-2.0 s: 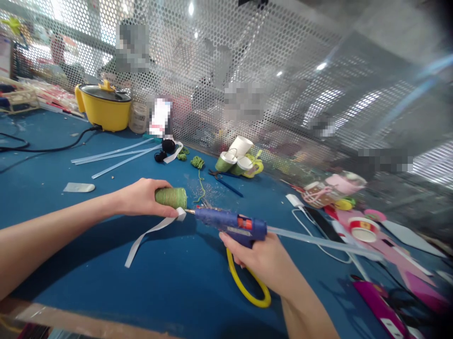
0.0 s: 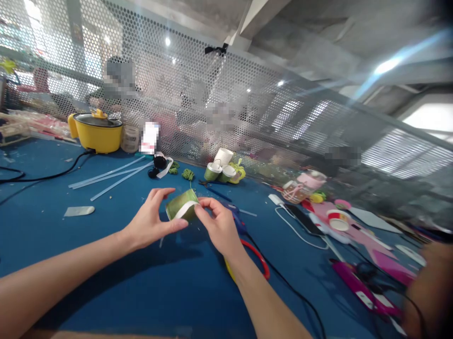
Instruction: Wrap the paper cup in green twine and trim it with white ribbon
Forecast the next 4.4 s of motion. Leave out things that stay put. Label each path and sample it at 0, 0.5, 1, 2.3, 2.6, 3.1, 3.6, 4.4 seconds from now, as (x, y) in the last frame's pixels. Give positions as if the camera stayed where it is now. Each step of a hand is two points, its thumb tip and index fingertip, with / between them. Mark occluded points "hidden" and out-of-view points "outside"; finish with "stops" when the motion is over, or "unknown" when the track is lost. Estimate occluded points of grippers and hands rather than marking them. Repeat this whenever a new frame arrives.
green twine-wrapped paper cup: (181, 207) (181, 218) (175, 233) (175, 248) (172, 248) (171, 239) (171, 236) (179, 217)
white ribbon strip: (184, 210) (183, 207) (180, 216) (183, 224) (181, 224) (181, 219) (181, 218) (186, 198)
left hand: (186, 219)/(176, 191) (177, 206)/(177, 209) (173, 206)/(165, 209) (176, 216)/(180, 217) (173, 215)/(182, 224) (176, 209)/(182, 216) (180, 211)/(180, 214) (180, 208)/(186, 219)
right hand: (196, 205)/(195, 208) (192, 213)/(194, 218) (188, 224)/(189, 230) (192, 232)/(192, 236) (191, 234)/(190, 237) (189, 225)/(187, 235) (185, 218)/(185, 227) (197, 208)/(196, 217)

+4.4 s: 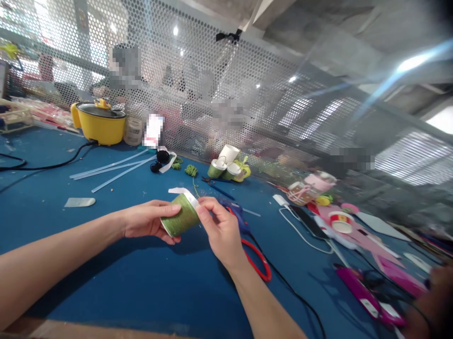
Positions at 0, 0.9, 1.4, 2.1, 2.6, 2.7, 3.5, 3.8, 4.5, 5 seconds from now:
green twine-wrapped paper cup: (180, 215) (181, 217) (181, 217) (178, 207) (169, 189) (170, 191) (173, 196) (173, 194) (174, 201) (174, 203)
white ribbon strip: (188, 195) (192, 202) (187, 197) (185, 193) (173, 175) (174, 176) (181, 183) stops
scissors with red and yellow handles: (246, 251) (246, 251) (246, 251) (246, 251) (231, 242) (231, 242) (240, 225) (246, 227) (217, 227) (215, 227)
left hand: (182, 205)/(188, 216) (189, 221)/(182, 217) (186, 212)/(187, 217) (180, 200)/(184, 205) (168, 186)/(173, 189) (169, 186)/(174, 189) (172, 188)/(179, 198) (172, 187)/(179, 195) (177, 196)/(182, 198) (177, 197)/(182, 199)
right hand: (200, 206)/(198, 216) (202, 198)/(195, 217) (196, 202)/(194, 213) (240, 181)/(230, 190) (235, 237)/(230, 232) (241, 255)/(228, 236) (226, 246)/(225, 211) (222, 239)/(229, 213) (200, 242)/(210, 215) (197, 239)/(209, 216)

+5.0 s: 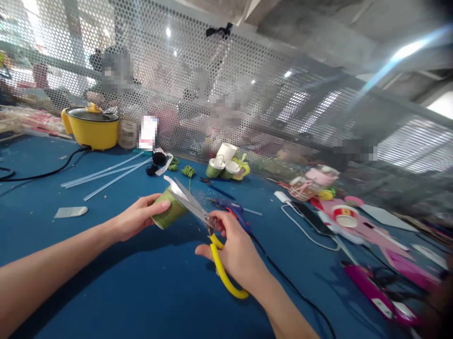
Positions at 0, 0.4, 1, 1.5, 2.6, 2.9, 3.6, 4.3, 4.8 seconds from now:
green twine-wrapped paper cup: (169, 208) (169, 209) (169, 209) (170, 210) (176, 214) (177, 222) (176, 221) (169, 226) (181, 209)
white ribbon strip: (176, 188) (175, 189) (174, 189) (177, 194) (182, 201) (186, 199) (187, 203) (173, 210) (187, 223)
scissors with red and yellow handles: (212, 232) (213, 233) (214, 234) (215, 235) (214, 257) stops
left hand: (171, 201)/(178, 203) (171, 203)/(178, 203) (172, 203)/(178, 203) (173, 203)/(179, 203) (175, 210)/(182, 205) (185, 236)/(182, 210) (186, 232)/(181, 212) (174, 206)/(171, 206) (184, 254)/(188, 244)
right hand: (195, 245)/(207, 219) (194, 248)/(207, 221) (198, 239)/(208, 221) (199, 236)/(208, 224) (208, 227)/(206, 223) (189, 214)/(192, 226) (189, 222)/(195, 233) (183, 232)/(185, 239) (188, 220)/(189, 223)

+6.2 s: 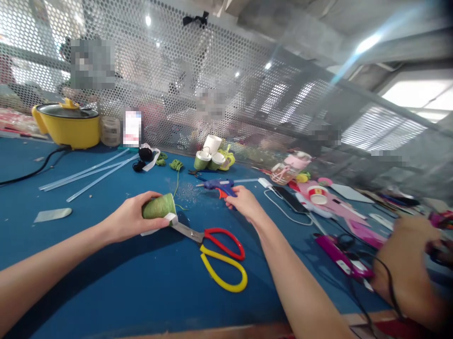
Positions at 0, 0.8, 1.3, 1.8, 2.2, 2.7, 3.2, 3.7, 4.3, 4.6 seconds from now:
blue hot glue gun: (222, 187) (215, 212) (211, 212) (213, 210) (213, 208) (213, 206) (214, 206) (213, 210) stops
left hand: (169, 219)/(162, 199) (161, 215)/(155, 197) (162, 217)/(155, 198) (162, 220)/(158, 198) (163, 224)/(159, 199) (163, 227)/(163, 200) (162, 224)/(161, 196) (162, 219)/(158, 195) (161, 216)/(156, 195) (163, 220)/(158, 196)
right hand: (223, 198)/(224, 195) (204, 225)/(209, 235) (201, 225)/(201, 227) (202, 221)/(209, 232) (202, 219)/(209, 231) (203, 216)/(213, 230) (204, 216)/(216, 232) (203, 220)/(215, 237) (202, 224)/(204, 231) (202, 222)/(210, 235)

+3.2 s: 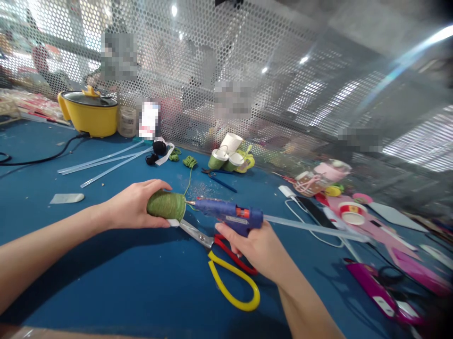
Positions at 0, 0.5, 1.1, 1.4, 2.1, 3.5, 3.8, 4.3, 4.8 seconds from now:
green twine-wrapped paper cup: (167, 206) (166, 203) (165, 200) (166, 204) (168, 206) (172, 201) (179, 205) (174, 213) (167, 218)
white ribbon strip: (173, 222) (174, 218) (174, 215) (175, 220) (176, 222) (176, 211) (175, 225) (173, 208) (174, 204)
blue hot glue gun: (231, 213) (229, 217) (227, 219) (228, 217) (236, 201) (236, 207) stops
left hand: (170, 223)/(171, 193) (171, 218)/(169, 192) (170, 215)/(166, 191) (171, 219)/(169, 193) (172, 222)/(171, 195) (178, 205)/(173, 193) (171, 202)/(178, 189) (172, 204)/(173, 207) (173, 194)/(168, 201)
right hand: (217, 222)/(229, 241) (216, 226)/(227, 247) (214, 230)/(215, 237) (214, 228)/(222, 243) (223, 210)/(228, 224) (191, 204)/(188, 210) (196, 205)/(198, 214) (188, 214)/(190, 223) (186, 220)/(187, 230)

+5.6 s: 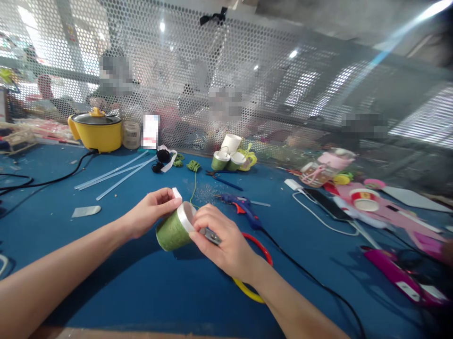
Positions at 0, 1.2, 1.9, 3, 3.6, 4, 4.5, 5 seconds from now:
green twine-wrapped paper cup: (176, 229) (179, 227) (183, 220) (184, 229) stops
white ribbon strip: (183, 216) (184, 206) (189, 207) (193, 211) (195, 209) (196, 209) (195, 205) (187, 217)
left hand: (185, 199)/(178, 204) (186, 204)/(185, 199) (194, 231)/(189, 197) (196, 221)/(189, 208) (192, 208)/(192, 211) (190, 207)/(193, 213) (187, 205)/(196, 215) (188, 237)/(196, 204)
right hand: (194, 230)/(197, 239) (191, 219)/(196, 228) (192, 215)/(197, 225) (202, 204)/(206, 228) (205, 204)/(204, 224) (207, 202)/(207, 225) (207, 205)/(204, 222) (232, 218)/(203, 217)

